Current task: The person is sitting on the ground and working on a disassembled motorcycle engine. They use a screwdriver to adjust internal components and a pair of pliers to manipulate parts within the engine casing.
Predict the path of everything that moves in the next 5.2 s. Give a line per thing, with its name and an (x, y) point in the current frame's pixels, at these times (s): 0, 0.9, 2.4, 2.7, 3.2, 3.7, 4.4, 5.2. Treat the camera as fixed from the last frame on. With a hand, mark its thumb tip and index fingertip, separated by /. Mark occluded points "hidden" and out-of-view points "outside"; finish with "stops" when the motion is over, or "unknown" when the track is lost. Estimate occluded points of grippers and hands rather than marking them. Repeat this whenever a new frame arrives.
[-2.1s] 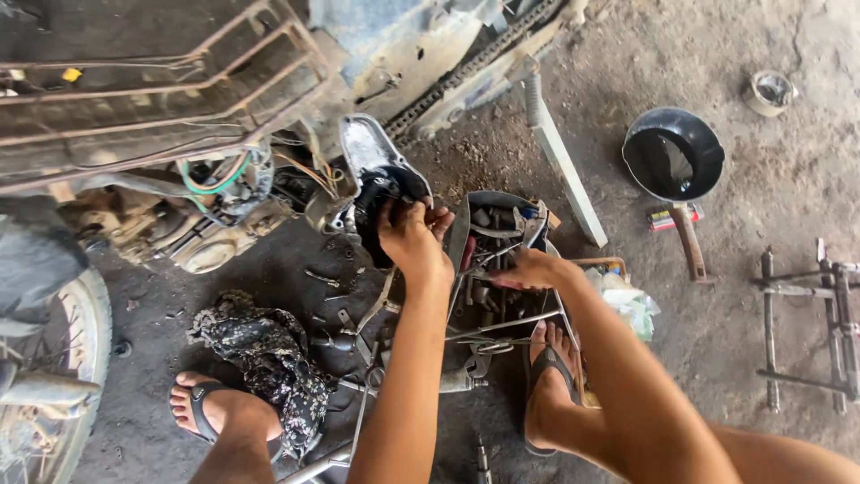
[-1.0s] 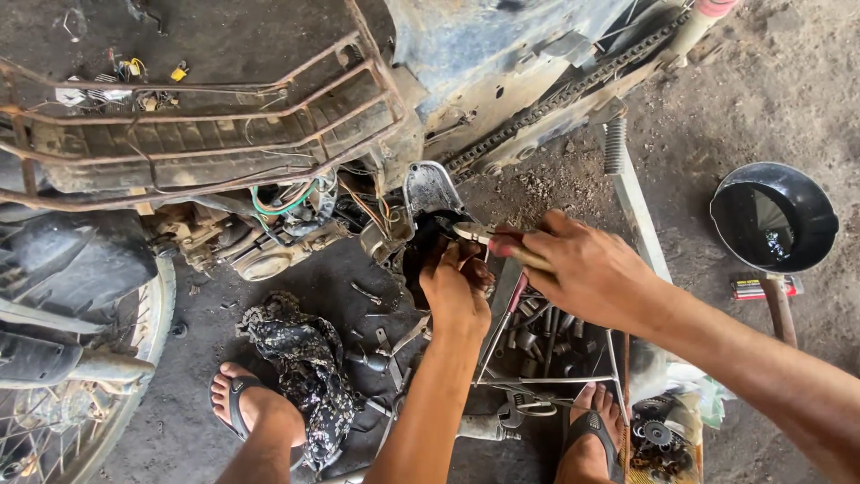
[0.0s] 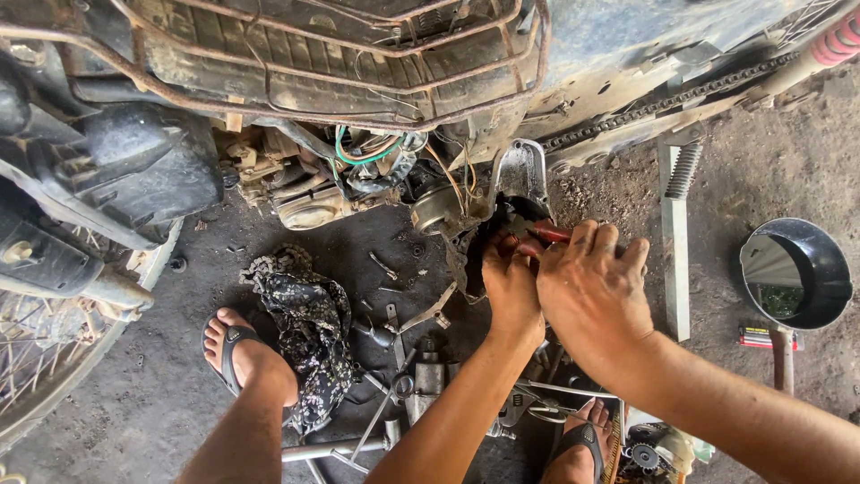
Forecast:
silver engine side cover: (508, 215) (507, 215) (530, 229) (536, 233) (533, 232) (531, 235) (528, 231) (539, 230)
red-handled pliers: (540, 237) (536, 228) (538, 261) (554, 257) (543, 249) (539, 246) (557, 255) (557, 282)
left hand: (528, 248)/(535, 233) (528, 244)/(532, 241) (542, 157)/(550, 130) (554, 162)/(553, 149) (557, 168)/(556, 149) (554, 168)/(554, 152) (549, 165)/(546, 152) (565, 160)/(567, 145)
right hand: (569, 276)/(579, 264) (590, 259)/(574, 237) (551, 296)/(558, 278) (564, 282)/(552, 249) (571, 299)/(565, 256) (564, 291)/(561, 256) (594, 293)/(592, 271) (586, 287)/(573, 281)

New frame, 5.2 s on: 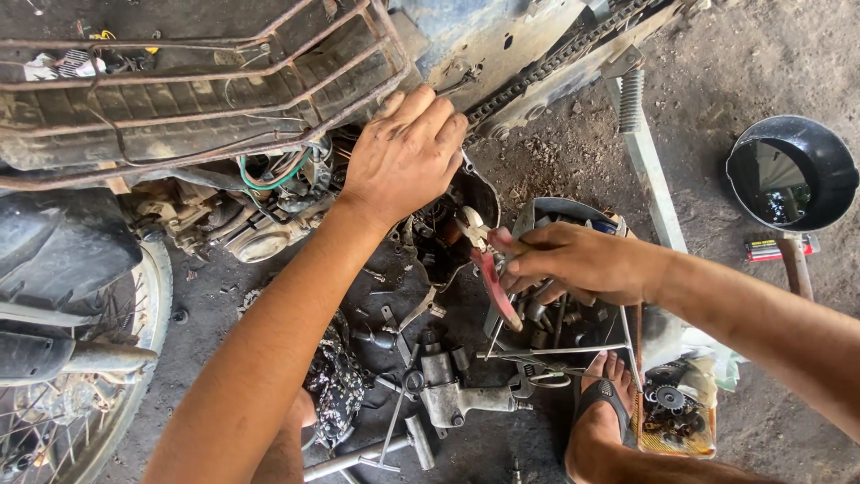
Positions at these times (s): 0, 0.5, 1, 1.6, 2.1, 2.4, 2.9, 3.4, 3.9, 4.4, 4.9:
silver engine side cover: (451, 215) (456, 209) (437, 204) (434, 206) (436, 209) (435, 211) (439, 205) (438, 202) stops
red-handled pliers: (489, 258) (572, 289) (623, 269) stops
left hand: (455, 142)/(451, 126) (443, 222)/(436, 229) (437, 208)/(437, 208) (441, 206)/(441, 212) (448, 216)/(449, 213) (442, 215)/(439, 218) (446, 213)/(449, 204) (449, 212)/(453, 206) (450, 216)/(458, 202) (452, 210)/(457, 196) (446, 213)/(442, 207)
right hand: (514, 257)/(513, 252) (594, 306)/(601, 297) (490, 264)/(468, 239) (471, 249)/(476, 229) (468, 250)/(478, 222) (464, 253)/(473, 222) (469, 246)/(483, 196) (469, 244)/(478, 184) (479, 238)/(482, 186) (470, 247)/(483, 185) (471, 247)/(477, 186)

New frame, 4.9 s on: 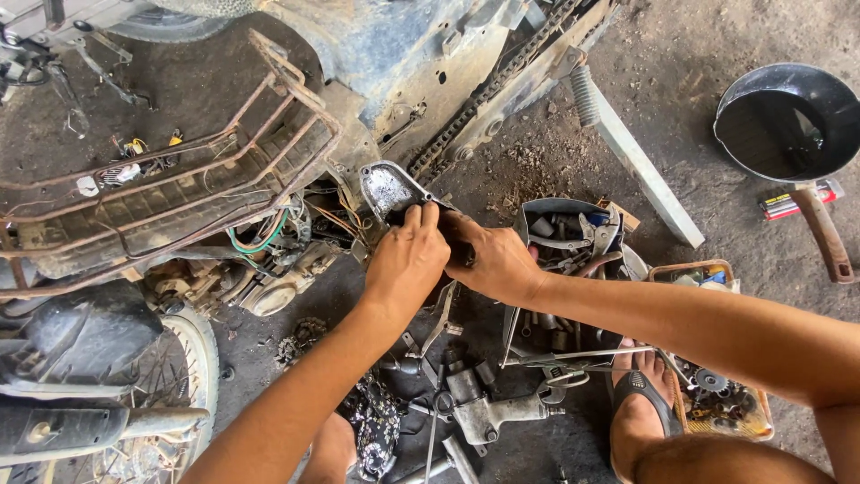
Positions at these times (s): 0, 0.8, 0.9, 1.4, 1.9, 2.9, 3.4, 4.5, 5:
left hand: (420, 239)/(416, 233) (415, 241)/(414, 230) (415, 242)/(413, 228) (410, 241)/(417, 231) (423, 228)/(420, 213) (381, 186)/(403, 158) (382, 186)/(399, 158) (389, 197)/(406, 179) (394, 199)/(405, 183)
right hand: (446, 267)/(443, 210) (443, 262)/(444, 207) (444, 261)/(444, 209) (445, 261)/(445, 209) (436, 263)/(436, 240) (477, 260)/(472, 250) (462, 334)/(439, 285) (438, 263)/(427, 243) (438, 255)/(428, 249)

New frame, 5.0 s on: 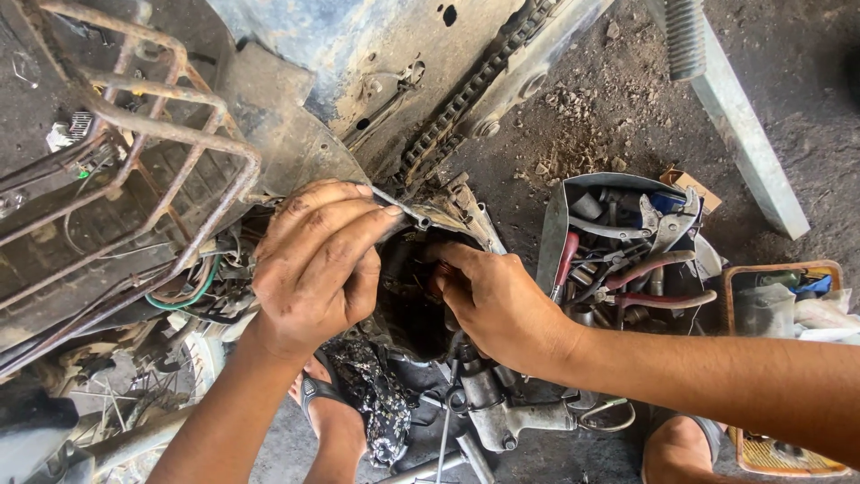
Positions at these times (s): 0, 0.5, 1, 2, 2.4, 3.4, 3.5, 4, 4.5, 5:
silver engine side cover: (403, 276) (390, 270) (393, 286) (395, 290) (399, 291) (407, 261) (405, 264) (399, 260) (398, 261) (406, 296)
left hand: (370, 228)/(386, 206) (382, 233)/(396, 205) (381, 236)/(391, 207) (380, 238)/(391, 222) (374, 253)/(386, 235) (417, 275)/(406, 256) (418, 272)/(406, 258) (416, 275)/(404, 253) (426, 272)/(421, 254) (355, 244)/(361, 219)
right hand: (442, 281)/(430, 265) (424, 271)/(433, 259) (409, 263)/(428, 249) (459, 307)/(432, 259) (490, 318)/(458, 267) (464, 322)/(447, 262) (454, 317)/(444, 259) (458, 284)/(448, 272) (451, 283)/(453, 274) (557, 328)/(550, 306)

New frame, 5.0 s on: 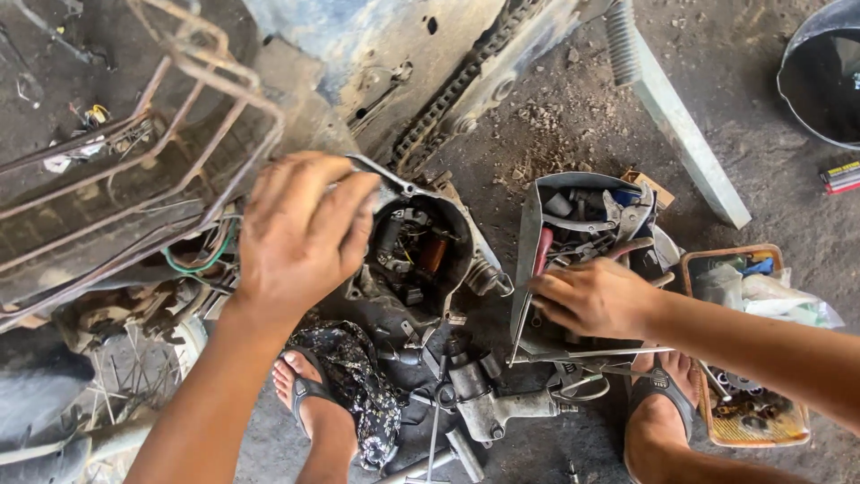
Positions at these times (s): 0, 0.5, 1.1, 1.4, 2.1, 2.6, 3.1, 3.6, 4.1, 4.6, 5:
silver engine side cover: (406, 242) (394, 249) (403, 234) (400, 231) (401, 223) (395, 226) (389, 230) (390, 231) (399, 238) (394, 245) (394, 248)
red-handled pliers: (626, 255) (607, 269) hidden hidden hidden (599, 314) stops
left hand: (364, 200)/(370, 174) (368, 196)/(372, 161) (404, 238)/(398, 231) (418, 239)/(412, 221) (418, 238)/(413, 228) (411, 234)/(407, 225) (402, 231)/(402, 228) (412, 247)/(415, 241) (391, 171)/(395, 150) (378, 180)/(389, 146) (380, 177)/(388, 152)
right hand: (541, 306)/(534, 286) (621, 305)/(606, 258) (592, 307)/(609, 300) (597, 306)/(577, 286) (476, 253)/(494, 240) (450, 245)/(450, 232) (444, 247)/(441, 246) (444, 239)/(437, 235) (429, 244)/(422, 224) (429, 257)/(420, 235) (431, 237)/(434, 221)

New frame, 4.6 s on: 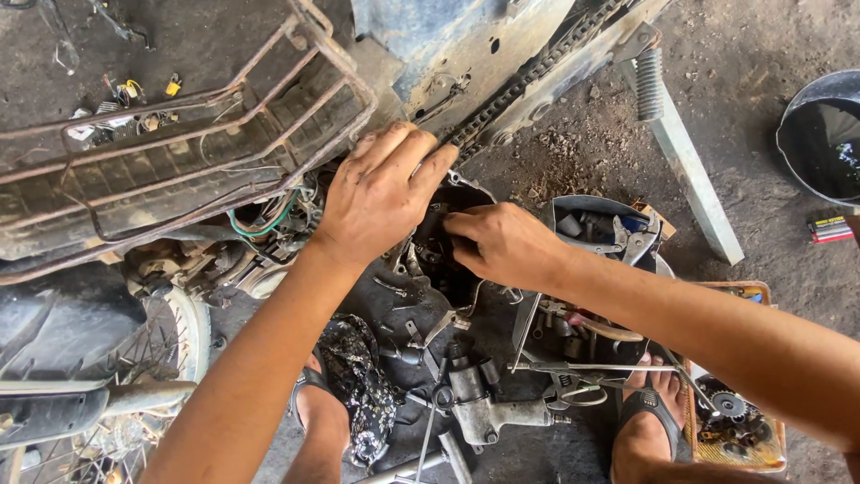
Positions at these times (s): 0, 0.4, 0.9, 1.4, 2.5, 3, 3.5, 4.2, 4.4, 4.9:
right hand: (459, 253)/(451, 233) (461, 236)/(464, 221) (446, 241)/(452, 260) (442, 244)/(451, 237) (439, 233)/(436, 243) (433, 240)/(431, 245) (433, 239)/(444, 231) (440, 235)/(443, 234) (441, 240)/(440, 247) (438, 247)/(449, 246)

